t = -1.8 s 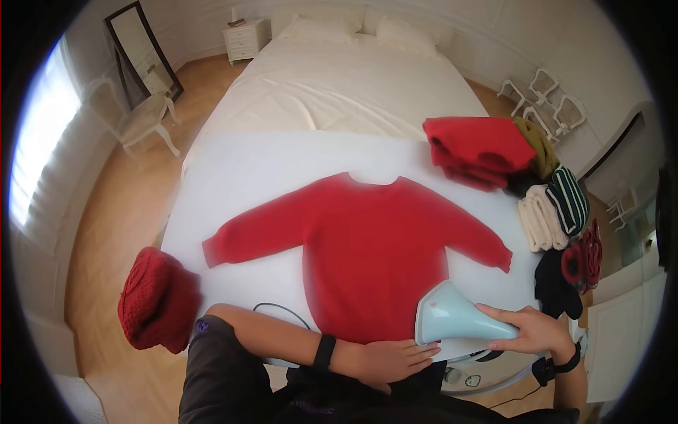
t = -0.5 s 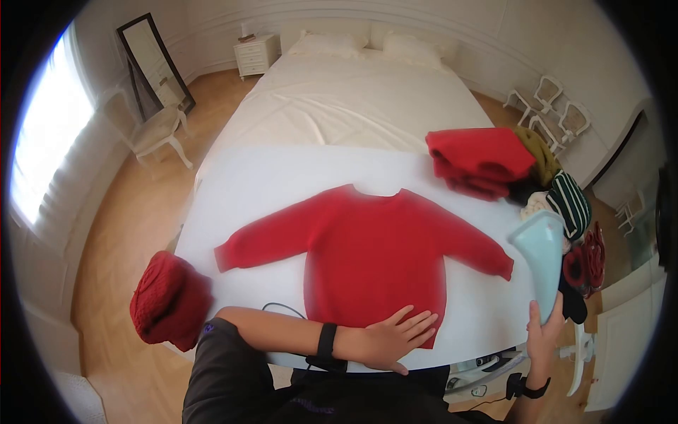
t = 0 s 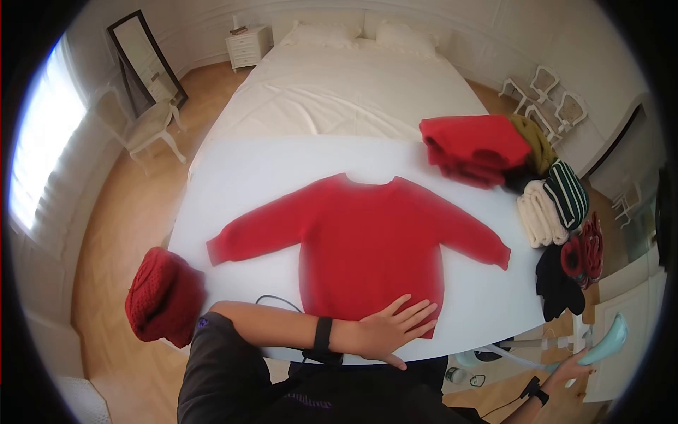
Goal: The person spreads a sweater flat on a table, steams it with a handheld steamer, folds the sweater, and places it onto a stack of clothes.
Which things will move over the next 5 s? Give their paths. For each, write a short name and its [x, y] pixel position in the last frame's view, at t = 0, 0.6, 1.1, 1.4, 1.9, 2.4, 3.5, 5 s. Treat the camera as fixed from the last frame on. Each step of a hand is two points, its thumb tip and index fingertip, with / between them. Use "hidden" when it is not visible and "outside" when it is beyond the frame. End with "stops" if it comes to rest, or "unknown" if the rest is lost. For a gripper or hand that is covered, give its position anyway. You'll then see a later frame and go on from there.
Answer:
light blue handheld steamer: [607, 344] [598, 356] [598, 339] [595, 341] [595, 339] [589, 339] stops
right hand: [588, 348]/[593, 355] [580, 356]/[578, 367] [581, 337]/[585, 350] [581, 332]/[585, 348] [578, 328]/[576, 347] [561, 338]/[555, 353] [439, 232]/[440, 209] [455, 220]/[456, 201]

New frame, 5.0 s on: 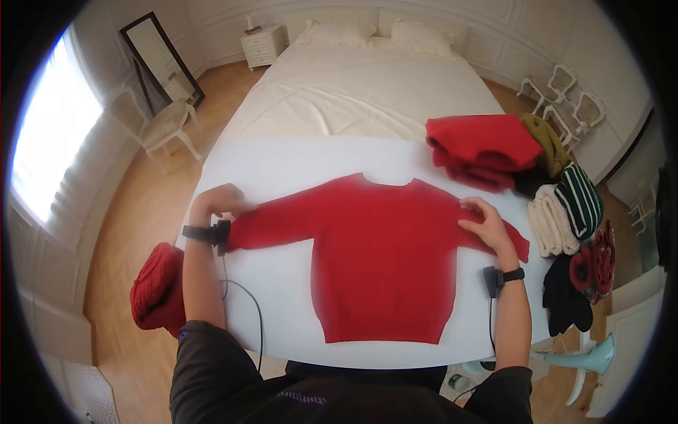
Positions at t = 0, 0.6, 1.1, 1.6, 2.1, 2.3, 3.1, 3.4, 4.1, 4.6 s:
red crew-neck sweater: [385, 257] [382, 258] [386, 259] [390, 261] [387, 261] [386, 261] [366, 264] [378, 263] [382, 261] [384, 260]
left hand: [253, 213]/[239, 214] [234, 197]/[226, 193] [257, 174]/[257, 168] [436, 228]/[423, 219] [367, 240]/[370, 205] [368, 238]/[368, 202] [368, 238]/[366, 203] [344, 193]/[352, 198] [344, 214]/[345, 200] [345, 209]/[332, 181]
right hand: [460, 225]/[461, 205] [459, 222]/[461, 206] [458, 222]/[460, 206] [458, 222]/[460, 206] [459, 226]/[462, 206] [480, 233]/[488, 210] [473, 181]/[477, 182] [346, 202]/[348, 192] [427, 234]/[426, 208] [435, 219]/[437, 199]

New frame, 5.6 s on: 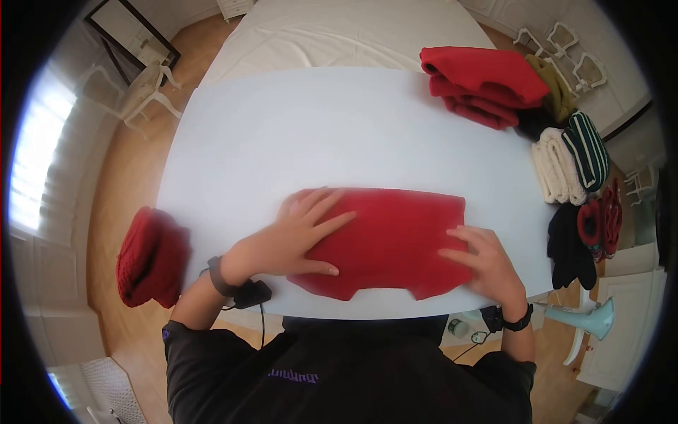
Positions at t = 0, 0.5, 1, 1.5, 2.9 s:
red crew-neck sweater: [381, 242] [383, 242] [379, 247] [367, 258] [494, 61]
left hand: [334, 272]/[352, 215] [358, 243]/[364, 189] [318, 239]/[313, 214] [307, 248]/[308, 211] [394, 47]/[385, 56]
right hand: [471, 263]/[447, 252] [432, 258]/[434, 216] [442, 239]/[454, 205] [430, 261]/[433, 235] [528, 63]/[541, 51]

